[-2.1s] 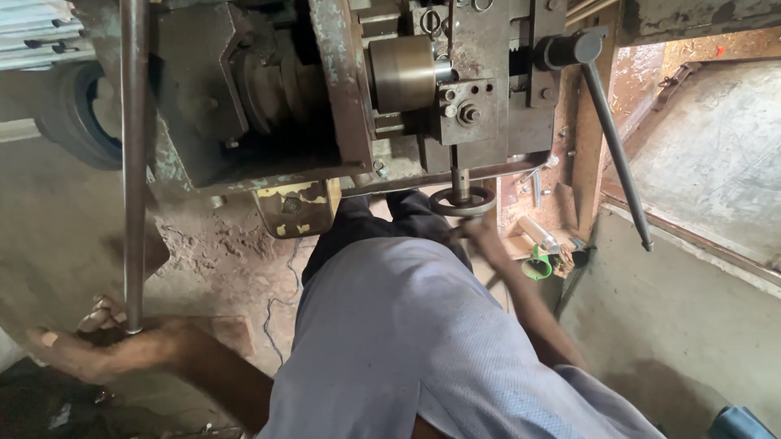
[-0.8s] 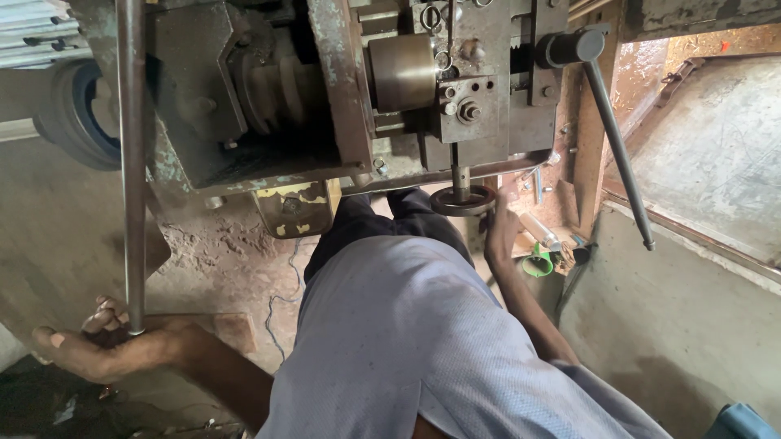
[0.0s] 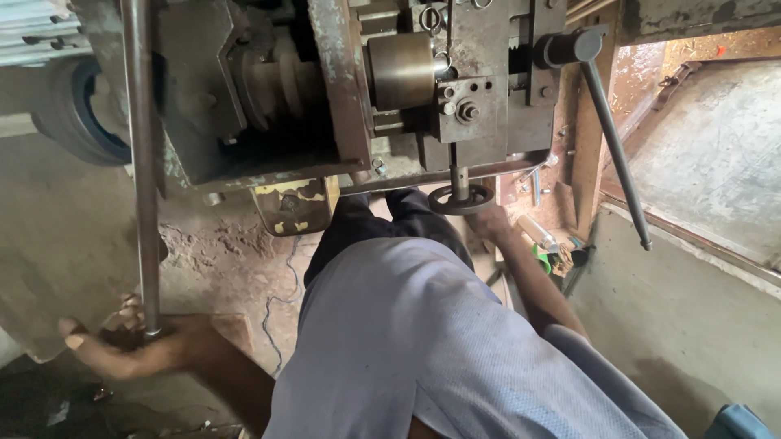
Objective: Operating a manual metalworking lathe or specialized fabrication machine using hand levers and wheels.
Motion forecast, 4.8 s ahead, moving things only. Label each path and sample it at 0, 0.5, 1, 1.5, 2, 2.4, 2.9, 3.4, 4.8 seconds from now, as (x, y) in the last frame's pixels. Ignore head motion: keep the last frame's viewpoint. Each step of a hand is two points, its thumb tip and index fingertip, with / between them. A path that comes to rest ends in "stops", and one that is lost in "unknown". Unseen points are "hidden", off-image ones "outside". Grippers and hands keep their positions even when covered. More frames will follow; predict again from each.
left hand: (127, 307)/(82, 351) (112, 322)/(59, 334) (81, 354)/(47, 327) (68, 354)/(43, 321) (91, 341)/(61, 323) (126, 309)/(76, 342) (134, 340)/(56, 332) (104, 343)/(54, 328) (135, 333)/(72, 332)
right hand: (462, 207)/(450, 199) (483, 204)/(477, 205) (502, 194)/(477, 193) (510, 188)/(476, 198) (449, 202)/(446, 200) (441, 208)/(441, 207) (469, 220)/(469, 212) (493, 199)/(469, 204) (479, 214)/(471, 220)

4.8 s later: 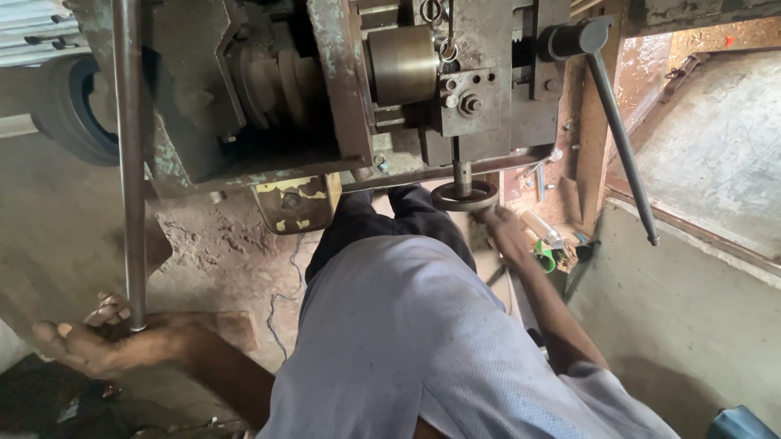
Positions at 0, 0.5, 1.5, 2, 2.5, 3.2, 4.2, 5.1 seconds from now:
left hand: (134, 326)/(71, 325) (141, 312)/(76, 339) (125, 341)/(69, 318) (116, 330)/(69, 322) (138, 297)/(71, 323) (127, 317)/(65, 317) (130, 334)/(75, 318) (130, 299)/(76, 329)
right hand: (482, 210)/(473, 216) (447, 202)/(444, 193) (519, 188)/(487, 194) (484, 196)/(466, 211) (460, 227)/(455, 223) (481, 212)/(475, 210) (521, 184)/(484, 197) (442, 213)/(435, 209)

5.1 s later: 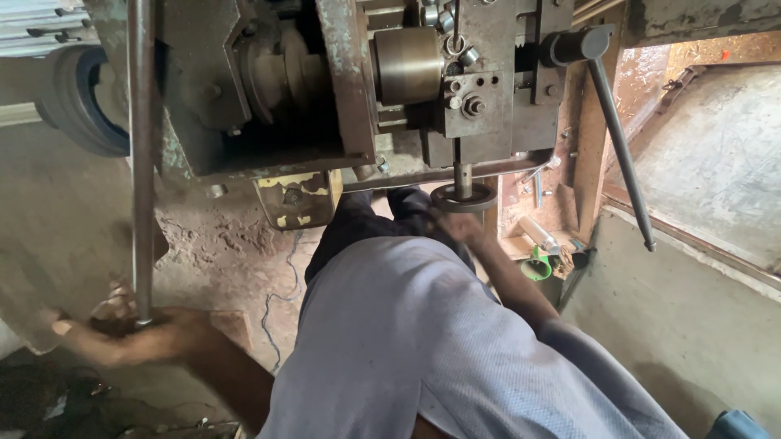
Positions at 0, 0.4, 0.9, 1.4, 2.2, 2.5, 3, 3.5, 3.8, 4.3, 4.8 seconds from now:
left hand: (127, 301)/(72, 332) (138, 319)/(87, 354) (131, 308)/(76, 343) (124, 323)/(63, 324) (111, 301)/(64, 322) (131, 303)/(82, 331) (105, 308)/(68, 327) (128, 314)/(88, 350) (93, 331)/(60, 319) (111, 331)/(77, 326) (122, 305)/(80, 326)
right hand: (440, 216)/(434, 212) (424, 212)/(430, 210) (453, 218)/(445, 226) (521, 187)/(485, 197) (489, 217)/(481, 220) (463, 207)/(455, 199) (484, 213)/(483, 204) (513, 192)/(485, 196) (521, 190)/(491, 206) (455, 206)/(451, 213) (448, 221)/(441, 224)

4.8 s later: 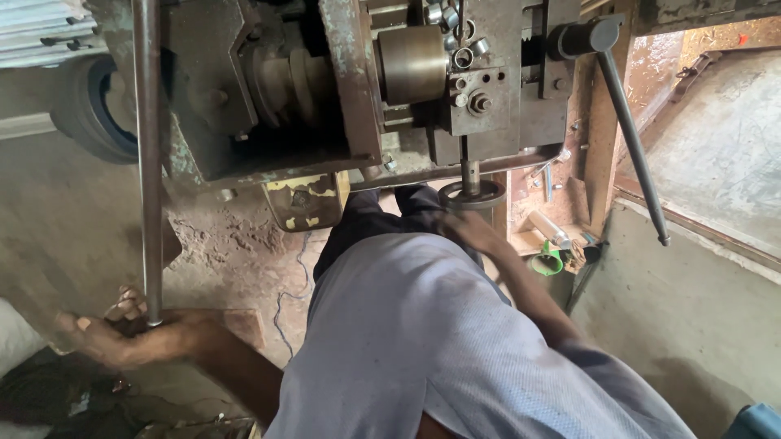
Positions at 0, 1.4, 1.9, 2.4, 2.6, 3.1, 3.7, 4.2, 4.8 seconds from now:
left hand: (129, 303)/(89, 323) (115, 311)/(76, 324) (113, 322)/(77, 322) (159, 316)/(97, 347) (148, 320)/(84, 343) (170, 330)/(73, 353) (56, 368)/(86, 333) (69, 362)/(71, 328) (83, 340)/(49, 344)
right hand: (454, 216)/(446, 220) (527, 187)/(496, 190) (527, 184)/(492, 196) (493, 211)/(484, 215) (440, 206)/(444, 207) (437, 215)/(442, 216) (507, 195)/(481, 203) (532, 186)/(494, 200) (436, 206)/(437, 200)

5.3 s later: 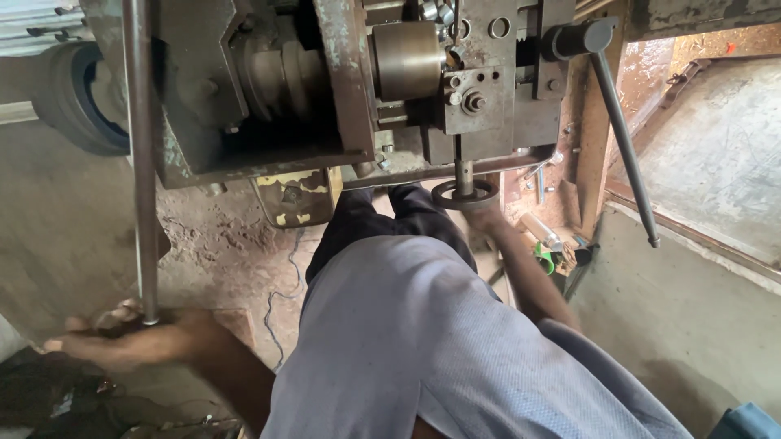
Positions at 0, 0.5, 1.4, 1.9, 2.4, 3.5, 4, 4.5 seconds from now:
long steel lever: (142, 149) (133, 148) (126, 149) (130, 148) (135, 146) hidden (92, 156) (103, 153)
round metal handwheel: (465, 194) (465, 195) (463, 195) (464, 194) (465, 196) (458, 190) (455, 205) (458, 208)
left hand: (148, 312)/(77, 344) (125, 333)/(37, 343) (94, 334)/(34, 338) (112, 329)/(41, 343) (120, 318)/(40, 344) unknown
right hand: (456, 201)/(449, 194) (482, 214)/(476, 211) (518, 185)/(481, 193) (479, 196)/(468, 197) (452, 219)/(446, 230) (439, 209)/(437, 222) (491, 207)/(467, 222) (495, 205)/(473, 197)

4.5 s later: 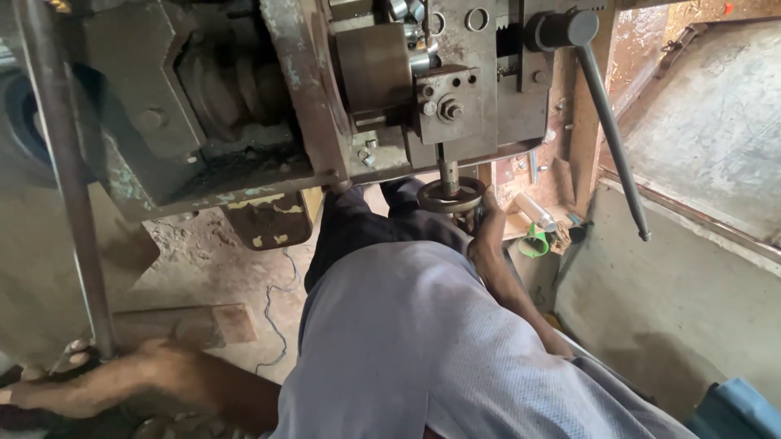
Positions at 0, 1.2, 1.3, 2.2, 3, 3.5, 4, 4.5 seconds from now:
long steel lever: (67, 168) (86, 171) (95, 171) (115, 162) (103, 172) (106, 173) (113, 174) (105, 164)
round metal handwheel: (451, 195) (459, 190) (460, 190) (459, 179) (461, 185) (463, 185) (464, 185) (459, 181)
left hand: (94, 383)/(15, 394) (144, 358)/(51, 388) (128, 372)/(41, 393) (121, 335)/(61, 383) (76, 365)/(17, 380) (108, 364)/(23, 378) (110, 343)/(51, 386) (123, 338)/(61, 390)
right hand: (489, 189)/(466, 182) (501, 175)/(475, 179) (501, 185)/(473, 184) (461, 190)/(455, 178) (482, 190)/(469, 202) (521, 170)/(482, 187) (433, 196)/(432, 195) (435, 201)/(436, 198)

